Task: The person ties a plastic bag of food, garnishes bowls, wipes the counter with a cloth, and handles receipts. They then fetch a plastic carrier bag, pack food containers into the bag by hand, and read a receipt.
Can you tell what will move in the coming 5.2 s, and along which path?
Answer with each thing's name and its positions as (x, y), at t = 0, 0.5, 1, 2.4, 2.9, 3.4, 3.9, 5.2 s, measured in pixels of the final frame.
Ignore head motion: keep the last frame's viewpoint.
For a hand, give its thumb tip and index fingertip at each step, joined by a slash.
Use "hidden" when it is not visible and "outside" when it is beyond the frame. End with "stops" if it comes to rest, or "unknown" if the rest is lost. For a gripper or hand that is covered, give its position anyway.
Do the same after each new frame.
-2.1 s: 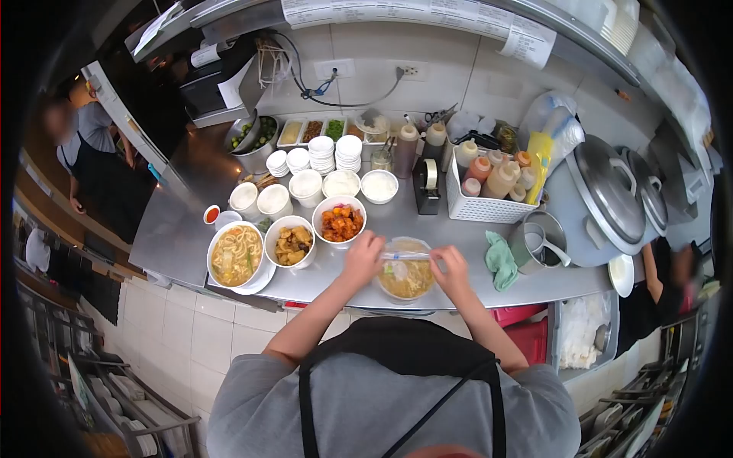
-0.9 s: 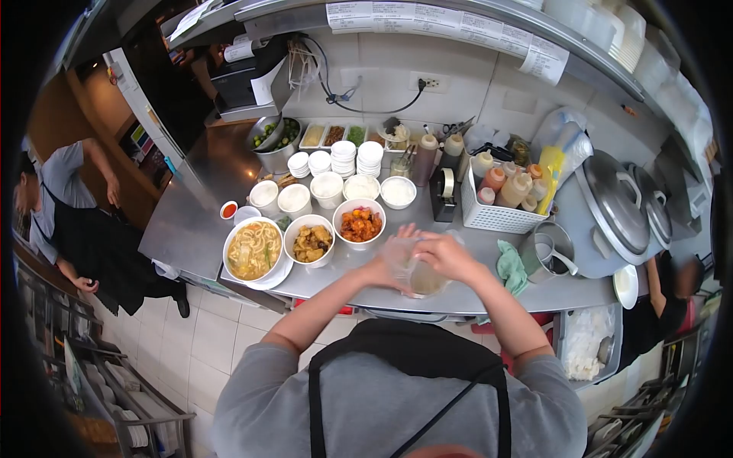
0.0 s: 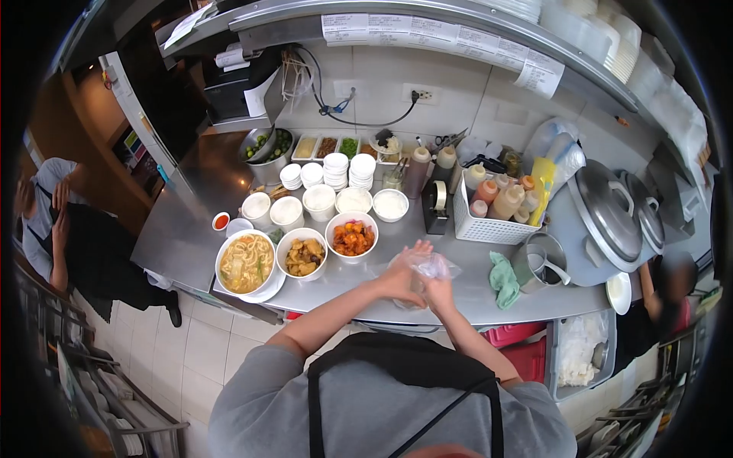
left hand: (425, 292)/(431, 257) (433, 294)/(438, 275) (427, 288)/(432, 283) (433, 297)/(427, 291) (430, 296)/(432, 289) (427, 291)/(431, 284) (425, 277)/(425, 275) (427, 278)/(428, 269)
right hand: (417, 273)/(421, 262) (388, 316)/(379, 298) (458, 305)/(463, 306) (457, 310)/(463, 313) (452, 294)/(452, 299) (423, 281)/(412, 275) (431, 280)/(432, 279) (430, 276)/(431, 275)

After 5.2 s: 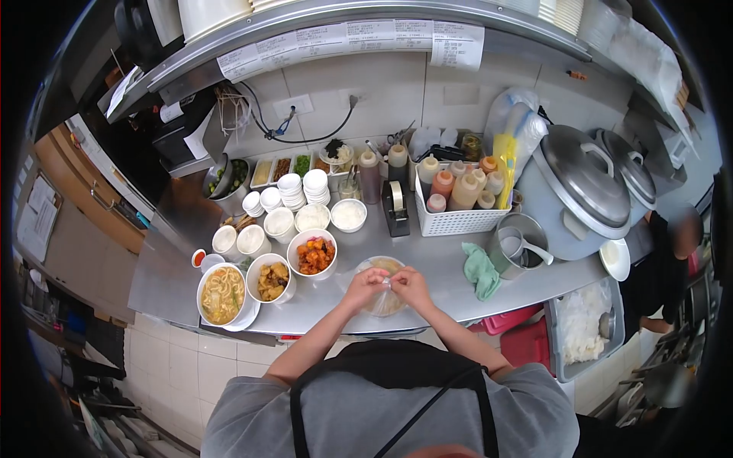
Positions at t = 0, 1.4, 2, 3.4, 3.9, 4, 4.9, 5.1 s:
long printed order receipt: (171, 112) (159, 116) (172, 109) (279, 222) (378, 243) (435, 245) hidden hidden
short white order ticket: (457, 46) hidden hidden (497, 55) (419, 251) (456, 280) hidden hidden
left hand: (387, 285)/(388, 276) (153, 128)/(148, 130) (164, 116)/(162, 115) (294, 186)/(308, 186) (421, 239)/(438, 249) (453, 286)/(475, 294) unknown
right hand: (392, 283)/(393, 281) (221, 137)/(223, 127) (239, 56)/(250, 45) (505, 53)/(503, 39) (441, 254)/(436, 247) (482, 292)/(483, 286) unknown

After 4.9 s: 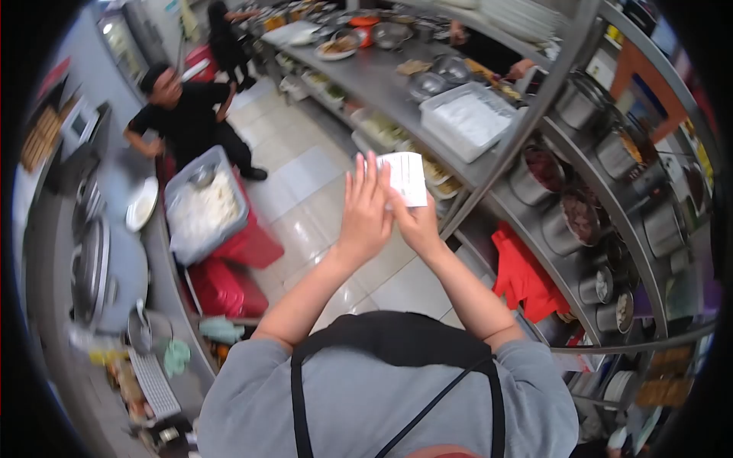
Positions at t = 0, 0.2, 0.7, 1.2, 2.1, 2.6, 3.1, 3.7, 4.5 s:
long printed order receipt: (395, 177) (439, 174) outside outside hidden hidden hidden hidden hidden
short white order ticket: (408, 181) (454, 149) (529, 133) (593, 228) (585, 401) outside hidden hidden hidden
left hand: (385, 201)/(385, 163) (435, 150)/(430, 124) outside outside (592, 395)/(590, 395) (605, 430)/(602, 430) (586, 393)/(584, 389) (599, 381)/(596, 377) (586, 404)/(582, 400)
right hand: (393, 193)/(393, 176) (452, 164)/(450, 159) (536, 141)/(537, 140) (594, 239)/(595, 239) (579, 413)/(587, 408) outside unknown

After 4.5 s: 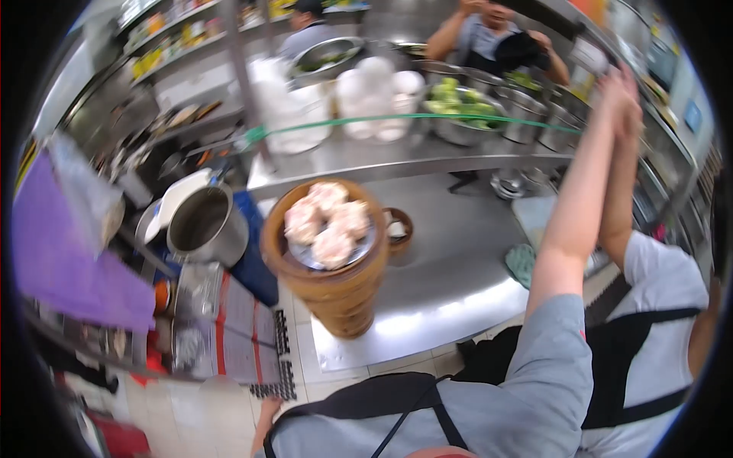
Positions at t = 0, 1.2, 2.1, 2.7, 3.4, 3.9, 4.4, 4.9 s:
left hand: (283, 398)/(278, 395) outside outside outside outside outside outside outside
right hand: (622, 85)/(617, 63) (106, 439)/(102, 437) unknown

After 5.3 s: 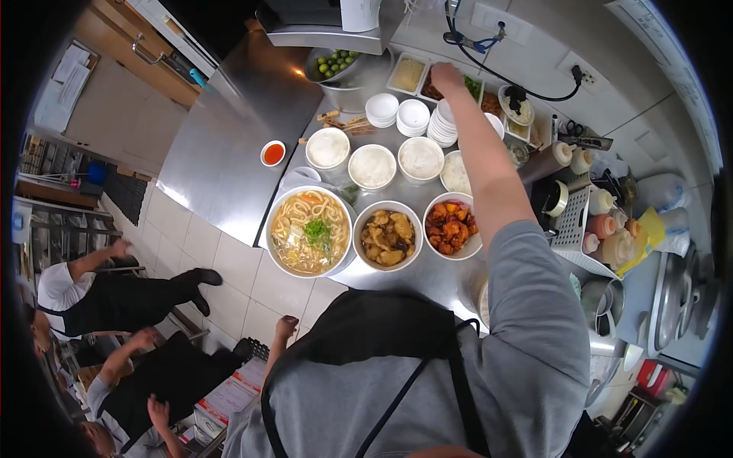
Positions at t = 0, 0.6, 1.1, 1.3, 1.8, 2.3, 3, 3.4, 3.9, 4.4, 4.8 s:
green cleaning cloth: (572, 302) (572, 302) (572, 302) (572, 302) (572, 302) (572, 302) (545, 332) (430, 332) (360, 287) (442, 268) (431, 285)
left hand: (299, 319)/(296, 319) (301, 308)/(299, 309) (300, 314)/(298, 314) (304, 313)/(302, 314) (303, 306)/(300, 305) (312, 299)/(310, 296) (361, 329)/(356, 324) (344, 336)/(339, 333) (316, 320)/(312, 317) (392, 231)/(403, 209) unknown
right hand: (428, 84)/(435, 73) (444, 81)/(443, 76) (436, 72)/(433, 66) (342, 147)/(338, 140) (317, 230)/(306, 226) (573, 292)/(574, 288) (559, 348)/(563, 339) (455, 352)/(447, 343) (371, 312)/(369, 309) (426, 292)/(427, 279) (437, 311)/(432, 299)

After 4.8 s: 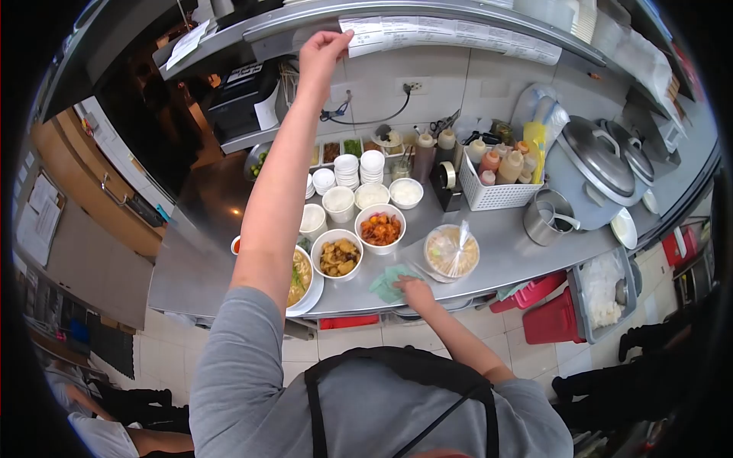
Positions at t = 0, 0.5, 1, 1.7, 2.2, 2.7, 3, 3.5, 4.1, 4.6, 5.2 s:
white printed receipt: (362, 37) (210, 41) outside hidden hidden hidden hidden hidden hidden hidden hidden
green cleaning cloth: (393, 283) (393, 280) (389, 276) (376, 270) (388, 268) stops
left hand: (348, 38)/(349, 36) (193, 46)/(195, 36) outside (141, 101)/(134, 91) (324, 403)/(317, 402) (401, 444)/(402, 447) (390, 433)/(392, 435) (381, 436)/(384, 437) (353, 426)/(355, 428) (322, 403)/(322, 405) (296, 363)/(291, 360)
right hand: (403, 291)/(394, 286) (406, 285)/(396, 280) (402, 282)/(391, 272) (386, 275)/(378, 272) (364, 375)/(364, 374) (353, 331)/(352, 327) (357, 350)/(355, 348) (363, 344)/(360, 342) (373, 353)/(375, 353) (416, 330)/(422, 331) (415, 301)/(416, 294)

